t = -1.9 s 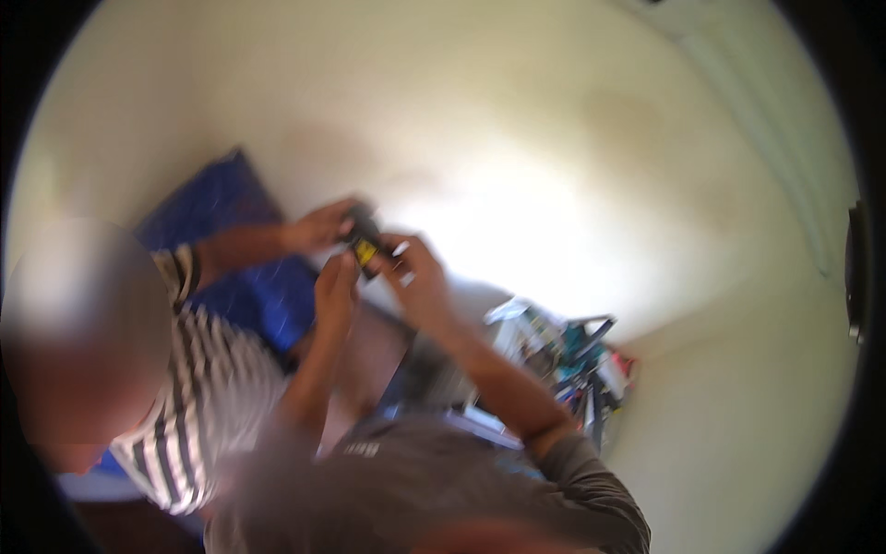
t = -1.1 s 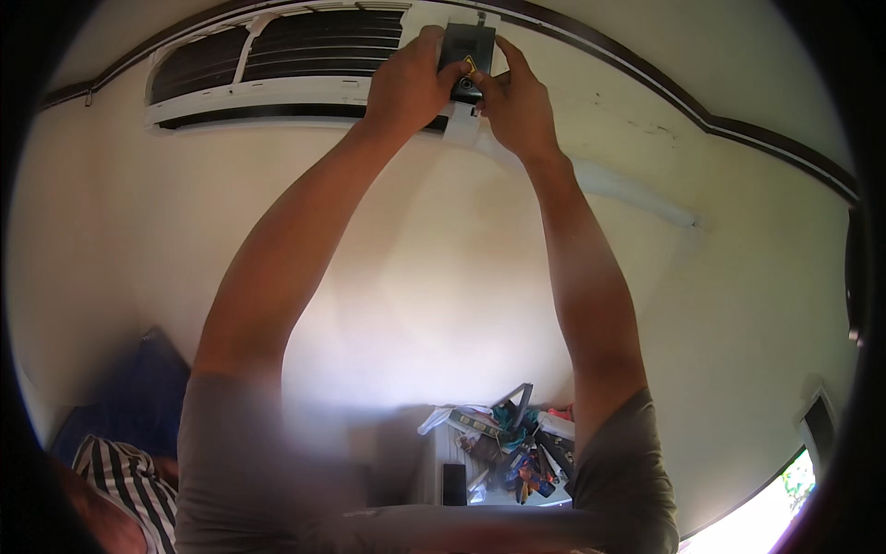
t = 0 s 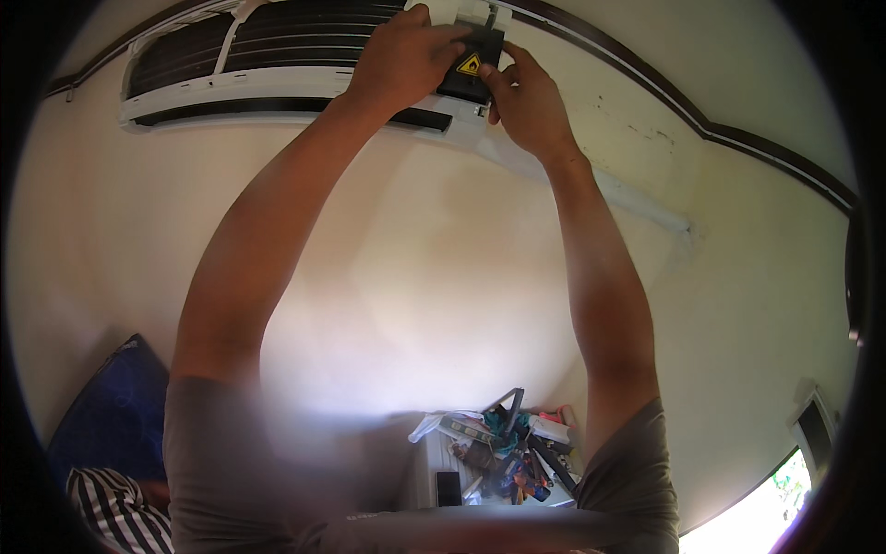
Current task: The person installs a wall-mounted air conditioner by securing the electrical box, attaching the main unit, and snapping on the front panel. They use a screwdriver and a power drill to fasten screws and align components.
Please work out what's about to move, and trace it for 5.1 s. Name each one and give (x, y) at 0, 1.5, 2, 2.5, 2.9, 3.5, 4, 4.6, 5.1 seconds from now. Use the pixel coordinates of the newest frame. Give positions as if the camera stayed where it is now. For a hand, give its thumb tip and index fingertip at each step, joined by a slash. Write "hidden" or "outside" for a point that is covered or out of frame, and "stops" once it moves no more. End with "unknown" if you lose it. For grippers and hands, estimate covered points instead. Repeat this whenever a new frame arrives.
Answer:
dark blue cordless drill: hidden hidden hidden hidden hidden (554, 452) (554, 452) (548, 451) (618, 447)
left hand: (458, 51)/(461, 32) (464, 79)/(470, 36) (468, 89)/(469, 41) (452, 93)/(463, 37) (445, 84)/(464, 37) unknown
right hand: (482, 72)/(501, 51) (490, 86)/(490, 45) (493, 89)/(491, 45) (492, 102)/(492, 44) (506, 85)/(486, 57) (573, 376)/(576, 366) (515, 476)/(527, 458) (533, 474)/(542, 460) (568, 470)/(570, 460)

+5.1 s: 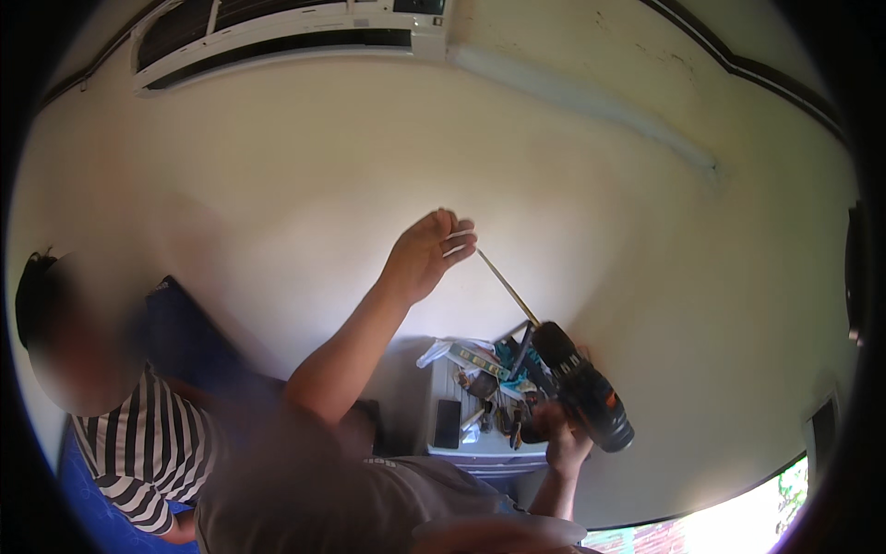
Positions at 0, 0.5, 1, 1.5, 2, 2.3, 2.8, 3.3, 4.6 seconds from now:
dark blue cordless drill: (581, 393) (582, 378) (563, 360) (526, 361) (620, 27) outside outside outside outside
small screw: hidden (458, 209) (450, 196) (447, 138) outside outside outside hidden outside
left hand: (439, 214)/(450, 227) (441, 195)/(457, 207) (432, 177)/(443, 194) (446, 142)/(482, 162) outside outside (434, 1)/outside outside outside
right hand: (547, 412)/(552, 402) (534, 397)/(545, 382) (532, 380)/(546, 359) (529, 367)/(548, 353) (599, 96)/(612, 63) outside outside outside outside

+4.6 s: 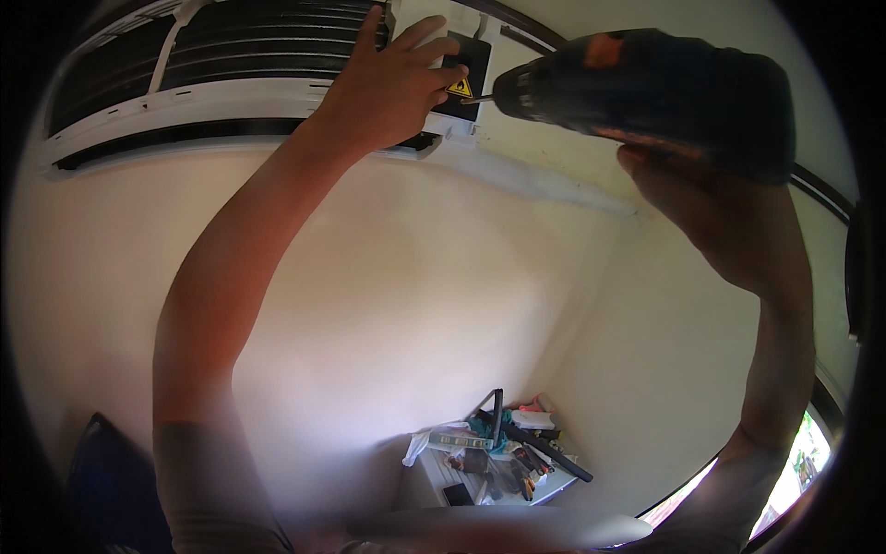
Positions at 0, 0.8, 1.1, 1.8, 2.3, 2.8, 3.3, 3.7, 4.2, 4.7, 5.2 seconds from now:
dark blue cordless drill: (658, 104) (601, 81) (586, 85) (655, 366) (602, 454) (553, 471) (514, 465) stops
left hand: (440, 90)/(456, 74) (391, 95)/(414, 72) (395, 98)/(410, 71) (418, 142)/(431, 102) (487, 227)/(485, 196) outside (360, 205)/(357, 195) (405, 57)/(406, 45) (407, 58)/(410, 42) (407, 80)/(419, 31) (428, 94)/(460, 46)
right hand: (616, 148)/(609, 101) (639, 157)/(620, 148) (627, 153)/(619, 144) (638, 392)/(642, 369) (589, 466)/(588, 459) (561, 480)/(565, 464) (521, 474)/(523, 458) (523, 477)/(528, 463) (530, 471)/(536, 466) (523, 472)/(527, 467) (524, 475)/(529, 460)

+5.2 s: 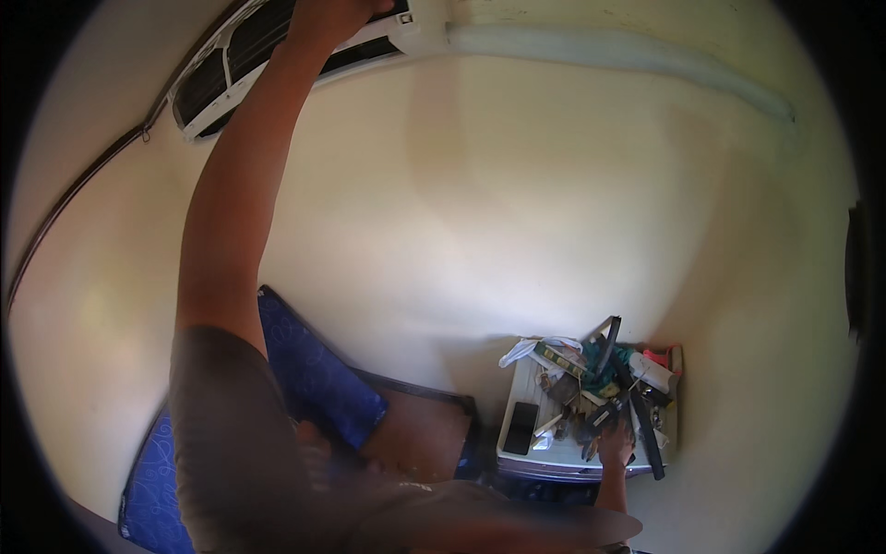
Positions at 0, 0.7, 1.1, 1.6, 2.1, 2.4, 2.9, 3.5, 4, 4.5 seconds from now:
dark blue cordless drill: (608, 414) (696, 391) outside (220, 189) (199, 207) (185, 221) (199, 140) (303, 138) (303, 134) (293, 151)
left hand: (389, 2)/outside (390, 1)/outside outside outside outside outside outside outside stops
right hand: (606, 430)/(623, 416) (663, 420)/(682, 405) (692, 117)/(707, 82) (293, 28)/outside (267, 44)/(282, 2) (247, 55)/(265, 16) (307, 82)/(313, 49) outside outside (375, 40)/(386, 9)

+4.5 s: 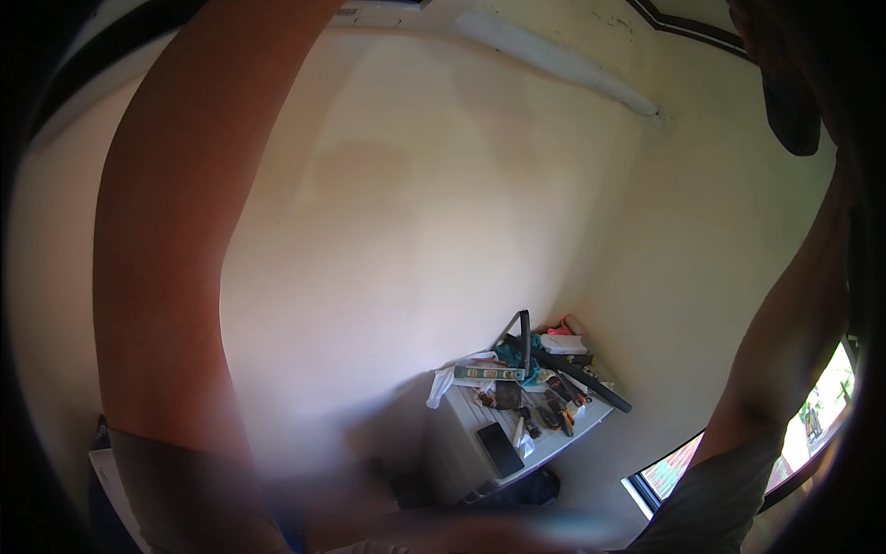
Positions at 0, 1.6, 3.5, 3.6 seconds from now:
dark blue cordless drill: (789, 100) (546, 403) (562, 405) (562, 405)
white air conditioner front panel: (113, 492) hidden outside outside
right hand: (725, 30)/(738, 28) (549, 413)/(550, 393) unknown

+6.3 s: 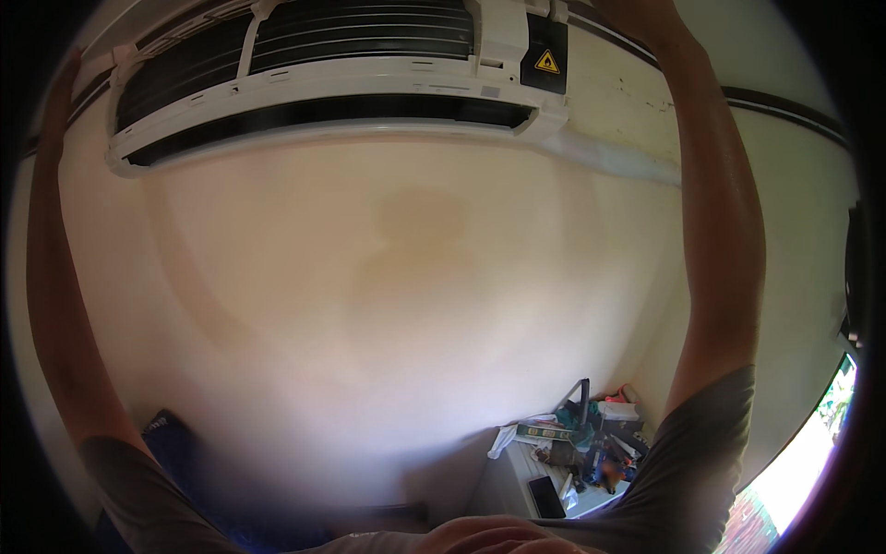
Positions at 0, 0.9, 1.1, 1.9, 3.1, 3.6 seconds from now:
white air conditioner front panel: (312, 1) (322, 14) (318, 16) hidden outside outside
black-framed mesh air filter: hidden hidden hidden hidden outside (319, 130)
right hand: outside (581, 7)/outside (576, 3)/outside (463, 260)/(453, 230) outside (475, 179)/(465, 143)

